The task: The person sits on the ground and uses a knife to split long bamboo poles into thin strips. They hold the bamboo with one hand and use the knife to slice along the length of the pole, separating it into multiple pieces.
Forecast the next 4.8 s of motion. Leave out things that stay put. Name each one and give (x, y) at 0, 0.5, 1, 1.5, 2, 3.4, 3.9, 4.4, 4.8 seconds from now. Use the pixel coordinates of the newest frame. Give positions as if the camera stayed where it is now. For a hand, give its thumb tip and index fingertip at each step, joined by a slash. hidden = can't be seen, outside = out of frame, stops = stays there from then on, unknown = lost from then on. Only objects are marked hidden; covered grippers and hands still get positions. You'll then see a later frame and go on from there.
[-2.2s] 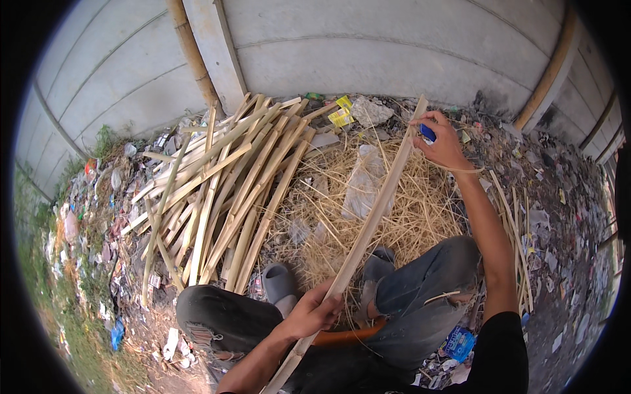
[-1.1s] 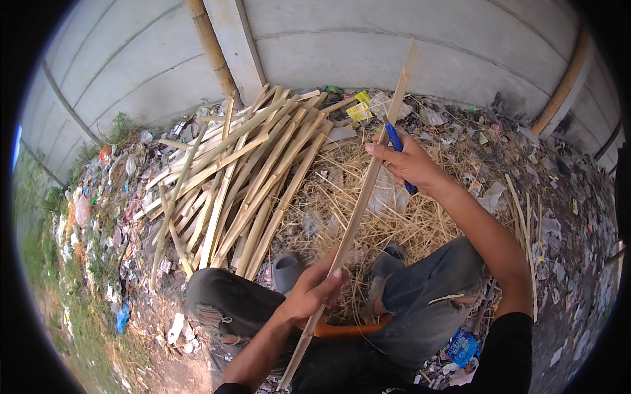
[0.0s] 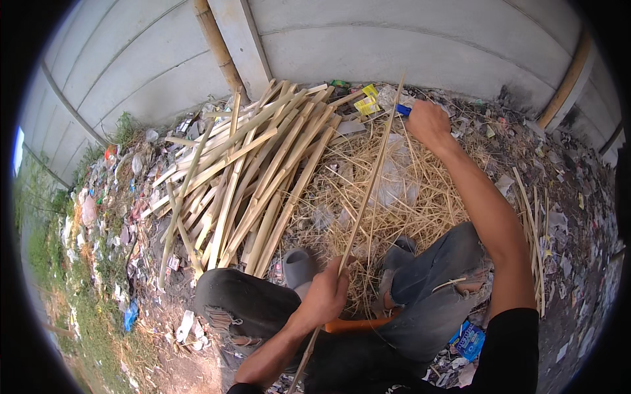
long flat bamboo strip: (355, 231) (367, 229) (351, 232) (370, 233) (351, 219) (369, 234) (362, 225) (378, 239) (354, 231)
blue utility knife: (405, 111) (422, 112) (429, 127) (439, 118) hidden (425, 124) (435, 128) (438, 117) (431, 119)
left hand: (345, 273)/(349, 262) (353, 274)/(365, 266) (343, 268)/(352, 257) (351, 275)/(360, 263) (344, 266)/(357, 254) (354, 285)/(366, 280) (348, 279)/(363, 271) (355, 286)/(367, 279) (348, 268)/(355, 253)
right hand: (414, 120)/(416, 119) (416, 121)/(421, 124) (428, 140)/(432, 131) (422, 117)/(424, 115) (418, 121)/(427, 139) (415, 125)/(427, 131) (416, 131)/(423, 121) (425, 118)/(427, 124) (416, 116)/(428, 124)

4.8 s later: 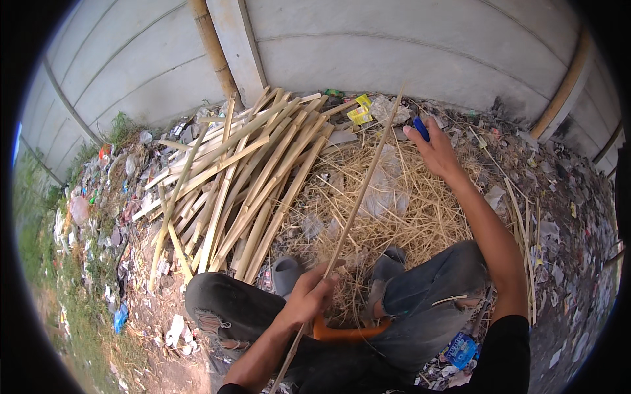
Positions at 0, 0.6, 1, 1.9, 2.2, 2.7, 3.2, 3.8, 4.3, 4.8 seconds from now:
long flat bamboo strip: (342, 241) (316, 224) (318, 237) (318, 231) (337, 242) (347, 241) (346, 242) (354, 245) (334, 218) (320, 212)
blue utility knife: (422, 130) (327, 236) (336, 211) (341, 202) (400, 132) (409, 137) (420, 142) (443, 125) (351, 206) (329, 245)
left hand: (335, 277)/(343, 263) (315, 262)/(314, 245) (315, 269)/(315, 254) (315, 268)/(310, 247) (323, 283)/(322, 257) (331, 287)/(334, 266) (329, 294)/(337, 275) (337, 292)/(346, 280) (326, 264)/(341, 271) (315, 257)/(327, 272)
right hand: (407, 128)/(419, 136) (322, 230)/(345, 231) (328, 211)/(346, 217) (332, 208)/(351, 206) (391, 129)/(401, 141) (401, 137)/(408, 142) (401, 151)/(407, 136) (428, 118)/(429, 131) (344, 212)/(356, 207) (322, 252)/(346, 251)

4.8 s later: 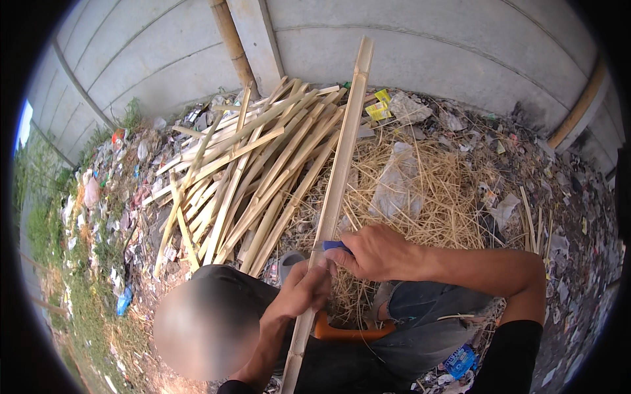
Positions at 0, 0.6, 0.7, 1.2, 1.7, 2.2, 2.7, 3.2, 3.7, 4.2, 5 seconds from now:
long flat bamboo strip: (330, 212) (345, 227) (349, 232) (371, 242) (369, 241) (371, 245) (368, 244) (355, 242) (328, 222) (328, 225) (356, 241)
blue utility knife: (337, 247) (380, 160) (386, 162) (434, 136) (452, 143) (445, 137) (478, 121) (419, 169) (344, 238) (339, 251) (434, 136)
left hand: (322, 259)/(333, 274) (330, 273)/(337, 290) (338, 277)/(343, 293) (346, 290)/(349, 305) (344, 288)/(350, 303) (346, 290)/(351, 304) (345, 289)/(344, 293) (341, 275)/(342, 278) (325, 259)/(322, 243) (328, 264)/(320, 244) (346, 290)/(340, 264)
right hand: (329, 255)/(354, 254) (372, 162)/(392, 174) (376, 162)/(396, 177) (425, 134)/(438, 148) (435, 144)/(442, 144) (427, 138)/(437, 130) (468, 114)/(470, 112) (391, 164)/(393, 168) (336, 250)/(353, 242) (332, 261)/(350, 256) (423, 136)/(430, 150)

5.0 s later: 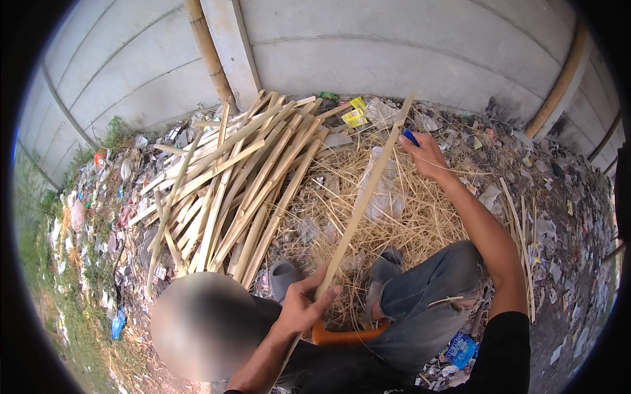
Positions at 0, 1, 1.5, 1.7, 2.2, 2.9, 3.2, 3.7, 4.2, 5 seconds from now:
long flat bamboo strip: (344, 243) (345, 245) (359, 251) (357, 252) (364, 254) (327, 233) (321, 234) (327, 235) (337, 244) (349, 243)
blue utility knife: (410, 138) (433, 133) (433, 138) (431, 148) (453, 128) (371, 179) (331, 240) (362, 167) (402, 131) (432, 141)
left hand: (339, 290)/(331, 267) (332, 290)/(333, 269) (344, 297)/(344, 280) (344, 296)/(343, 279) (346, 296)/(346, 281) (317, 268)/(327, 264) (314, 264)/(323, 258) (318, 272)/(323, 258) (326, 285)/(321, 263) (335, 289)/(337, 271)
right hand: (400, 138)/(408, 152) (413, 134)/(417, 129) (418, 147)/(421, 141) (416, 157)/(417, 142) (435, 127)/(437, 131) (366, 185)/(372, 175) (328, 241)/(336, 226) (351, 180)/(359, 173) (385, 140)/(395, 139) (409, 146)/(418, 145)

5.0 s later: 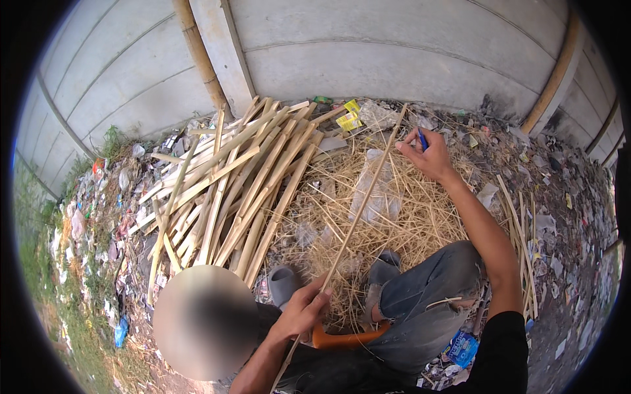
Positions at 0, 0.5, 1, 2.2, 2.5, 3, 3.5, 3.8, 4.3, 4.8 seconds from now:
long flat bamboo strip: (343, 246) (345, 247) (348, 250) (326, 248) (330, 245) (263, 247) (258, 168) (305, 127) (349, 109) (370, 106)
blue utility knife: (423, 141) (418, 138) (417, 143) (379, 174) (387, 172) (398, 251) (401, 292) (402, 308) stops
long steel machete: hidden hidden hidden hidden hidden hidden (490, 290) (490, 290) (489, 291) (468, 231)
left hand: (331, 292)/(333, 274) (332, 296)/(329, 274) (336, 297)/(332, 277) (326, 290)/(322, 252) (363, 358)/(369, 322) (225, 280)/(232, 256) (298, 176)/(297, 174) (340, 152)/(330, 157) (367, 146)/(356, 149) (381, 134)/(366, 139)
right hand: (400, 147)/(409, 145) (404, 136)/(410, 130) (405, 142)/(407, 135) (352, 163)/(349, 167) (357, 153)/(359, 166) (397, 149)/(397, 156) (435, 271)/(442, 263) (472, 311)/(484, 311) (477, 307)/(477, 314) (460, 272)/(446, 288)

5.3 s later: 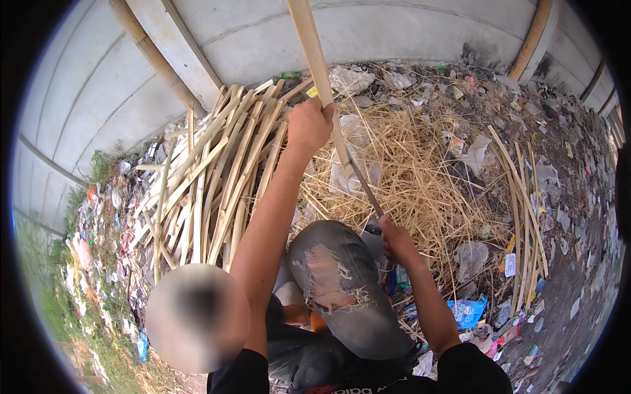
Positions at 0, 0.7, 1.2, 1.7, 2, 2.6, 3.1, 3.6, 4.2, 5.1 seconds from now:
long flat bamboo strip: (318, 71) (311, 73) (319, 70) (312, 67) (298, 67) (293, 68) (295, 70) (292, 69) (287, 68) (271, 65)
long steel machete: (371, 197) (371, 206) (378, 184) (371, 198) (420, 151) (390, 175) (380, 184) (371, 198) (381, 197) (374, 196)
left hand: (332, 107)/(318, 114) (329, 107)/(316, 114) (331, 106)/(321, 111) (328, 105)/(316, 110) (322, 106)/(310, 114) (318, 108)/(309, 115) (320, 110)/(308, 114) (316, 111)/(310, 114) (317, 111)/(311, 115) (312, 116)/(304, 122)
right hand: (384, 218)/(383, 240) (385, 223)/(383, 243) (394, 218)/(386, 241) (386, 220)/(382, 244) (409, 209)/(395, 230) (396, 221)/(387, 240) (395, 217)/(388, 240) (391, 221)/(385, 243) (394, 219)/(387, 243) (389, 220)/(387, 246)

